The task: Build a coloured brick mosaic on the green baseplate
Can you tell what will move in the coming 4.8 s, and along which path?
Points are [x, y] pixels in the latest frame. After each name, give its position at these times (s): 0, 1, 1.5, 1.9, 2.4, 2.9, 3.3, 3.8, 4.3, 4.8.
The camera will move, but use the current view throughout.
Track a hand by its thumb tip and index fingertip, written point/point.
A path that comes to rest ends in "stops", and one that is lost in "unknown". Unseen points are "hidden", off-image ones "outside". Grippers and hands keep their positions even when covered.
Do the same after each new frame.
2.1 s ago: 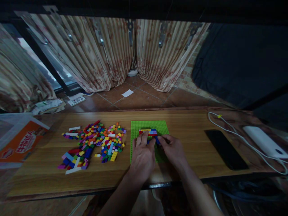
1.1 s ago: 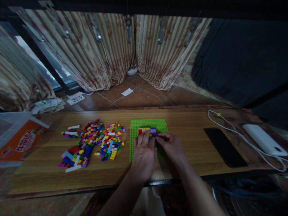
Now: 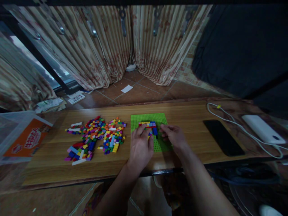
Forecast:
long light blue brick: [112, 140] [112, 140] [112, 140] [112, 140] [111, 141] [144, 129] [154, 132] stops
left hand: [150, 136]/[152, 130] [88, 125]/[88, 124] [67, 130]/[68, 130] [54, 135]/[54, 134] [66, 131]/[66, 130] [117, 130]/[121, 131] [124, 130]/[129, 131] [122, 129]/[127, 130] stops
right hand: [160, 124]/[160, 129] [123, 150]/[120, 151] [108, 157]/[105, 154] [114, 144]/[114, 136] [109, 146]/[106, 136] [141, 136]/[142, 125] [154, 137]/[152, 123] [152, 138]/[149, 124] [152, 139]/[151, 124] [154, 137]/[151, 123]

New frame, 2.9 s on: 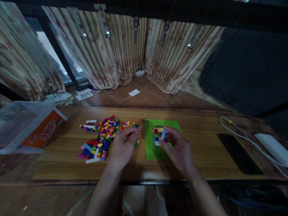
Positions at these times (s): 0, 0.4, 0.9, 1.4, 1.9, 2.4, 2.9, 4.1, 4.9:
long light blue brick: [163, 134] [171, 138] [169, 140] [169, 140] [170, 139] [169, 138] [170, 138] hidden [169, 139]
left hand: [140, 132]/[142, 133] [146, 133]/[150, 134] [144, 131]/[148, 132] [142, 132]/[146, 132] [142, 131]/[146, 131] [167, 150]/[169, 141] [169, 151]/[169, 142] [157, 139]/[158, 133] [139, 128]/[138, 124]
right hand: [161, 141]/[163, 129] [172, 143]/[170, 129] [168, 144]/[167, 129] [168, 145]/[168, 129] [171, 143]/[169, 129] [173, 144]/[168, 127] [174, 144]/[167, 128] [169, 137]/[170, 134] [189, 131]/[183, 131]

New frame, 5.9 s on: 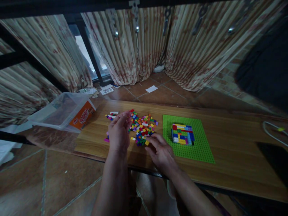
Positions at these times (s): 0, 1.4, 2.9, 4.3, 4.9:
left hand: [129, 115]/[128, 114] [122, 115]/[121, 115] [181, 137]/[183, 138] [185, 147]/[190, 140] [184, 146]/[190, 140]
right hand: [148, 147]/[145, 140] [147, 144]/[143, 141] [217, 137]/[213, 134] [195, 138]/[194, 139] [199, 136]/[199, 139]

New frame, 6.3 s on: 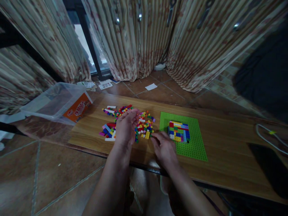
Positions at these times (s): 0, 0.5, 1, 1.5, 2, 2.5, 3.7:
left hand: [138, 112]/[137, 110] [139, 113]/[139, 111] [147, 115]/[147, 113] [150, 113]/[147, 113] [148, 113]/[147, 113] [148, 114]/[147, 112] [135, 112]/[134, 110]
right hand: [154, 138]/[150, 136] [154, 137]/[151, 137] [195, 142]/[194, 141] [192, 141]/[191, 141] [191, 141]/[189, 141] [191, 142]/[189, 142] [159, 145]/[155, 144]

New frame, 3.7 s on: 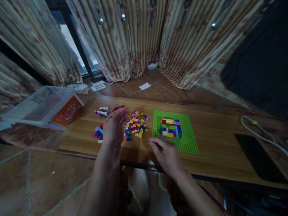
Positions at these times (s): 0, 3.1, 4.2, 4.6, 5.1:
left hand: [126, 112]/[125, 110] [202, 186]/[208, 191] [178, 152]/[179, 137] stops
right hand: [152, 143]/[147, 142] [183, 134]/[181, 129] [185, 136]/[178, 129] stops

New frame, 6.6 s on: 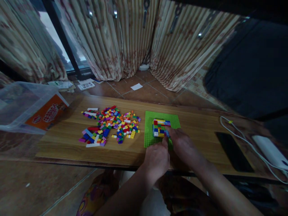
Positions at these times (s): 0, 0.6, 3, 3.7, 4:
wide yellow brick: [133, 134] [133, 134] [131, 136] [139, 132] [155, 128]
left hand: [166, 151]/[167, 139] [167, 150]/[167, 138] [169, 143]/[175, 139] [186, 160]/[194, 159] [187, 161]/[195, 159]
right hand: [175, 138]/[164, 128] [173, 135]/[170, 128] [132, 140]/[126, 133] [139, 137]/[137, 127] [155, 132]/[155, 123]

